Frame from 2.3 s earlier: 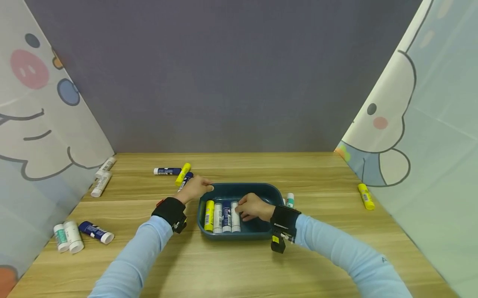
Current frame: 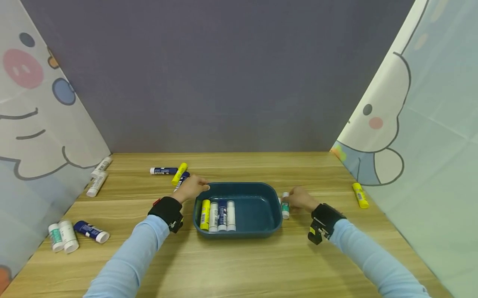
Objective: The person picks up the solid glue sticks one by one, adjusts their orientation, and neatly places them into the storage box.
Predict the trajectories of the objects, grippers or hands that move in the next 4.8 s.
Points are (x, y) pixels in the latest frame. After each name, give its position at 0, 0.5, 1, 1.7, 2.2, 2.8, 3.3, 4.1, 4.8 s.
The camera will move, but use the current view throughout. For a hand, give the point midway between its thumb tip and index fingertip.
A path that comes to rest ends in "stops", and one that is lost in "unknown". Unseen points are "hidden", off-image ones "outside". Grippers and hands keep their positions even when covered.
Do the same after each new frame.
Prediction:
teal and white glue stick: (285, 206) (288, 207) (288, 206) (288, 197) (275, 192) (257, 200) (247, 213) (239, 215) (239, 215)
right hand: (286, 206) (286, 207) (287, 206) (287, 193) (274, 184) (253, 195) (242, 208) (239, 208) (242, 200)

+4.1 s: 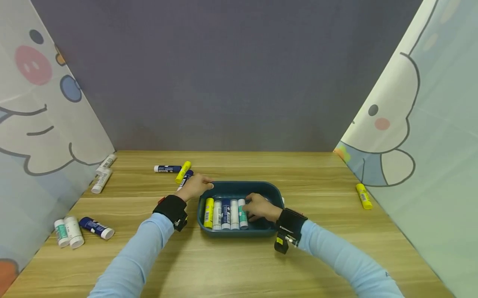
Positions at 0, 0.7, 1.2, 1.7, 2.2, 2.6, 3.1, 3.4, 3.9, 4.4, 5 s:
slim teal and white glue stick: hidden hidden hidden (284, 202) (284, 202) (285, 206) (286, 209) (286, 209) (289, 200) (282, 188) (258, 203)
right hand: (242, 207) (245, 199) (268, 176) (286, 182) (285, 199) (286, 202) (286, 204) (286, 204) (286, 197) (280, 182) (255, 197)

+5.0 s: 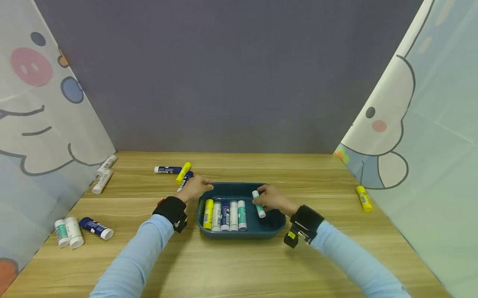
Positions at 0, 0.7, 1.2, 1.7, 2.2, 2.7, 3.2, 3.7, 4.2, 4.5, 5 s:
slim teal and white glue stick: (258, 204) (252, 213) (249, 214) stops
right hand: (255, 199) (249, 208) (248, 208) (248, 203) (264, 178) (300, 177) (342, 185) (359, 195) (370, 199) stops

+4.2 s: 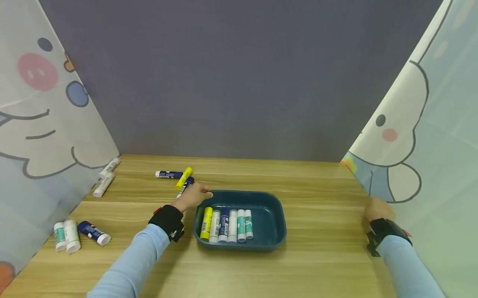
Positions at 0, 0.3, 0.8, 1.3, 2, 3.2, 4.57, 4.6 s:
yellow glue stick: hidden hidden (369, 208) (366, 204) (321, 189) (262, 219) (257, 225) (257, 225)
right hand: (379, 212) (382, 213) (379, 214) (371, 206) (323, 182) (256, 216) stops

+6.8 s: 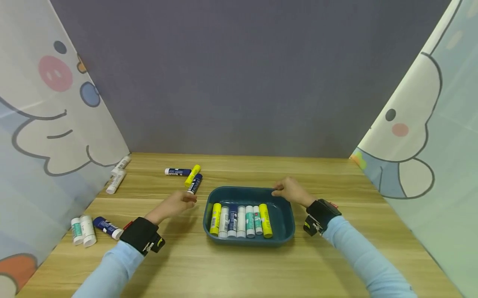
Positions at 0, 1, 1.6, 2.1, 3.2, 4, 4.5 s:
navy glue stick with white base: (195, 185) (195, 185) (199, 184) (197, 185) (236, 199) (270, 208) (274, 213)
left hand: (193, 205) (193, 187) (195, 187) (193, 186) (236, 203) (279, 207) (284, 206)

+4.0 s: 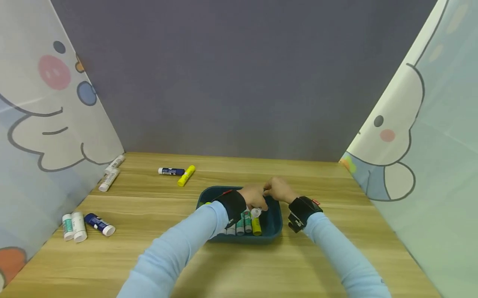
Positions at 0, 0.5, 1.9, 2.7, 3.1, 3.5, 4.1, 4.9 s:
navy glue stick with white base: (259, 207) (263, 212) (268, 222) stops
yellow glue stick: (187, 175) (187, 175) (187, 175) (187, 175) (187, 175) (191, 171) (191, 173) (197, 171)
left hand: (267, 207) (273, 206) (253, 181) (190, 163) (186, 170) (187, 174) (186, 176) (196, 174)

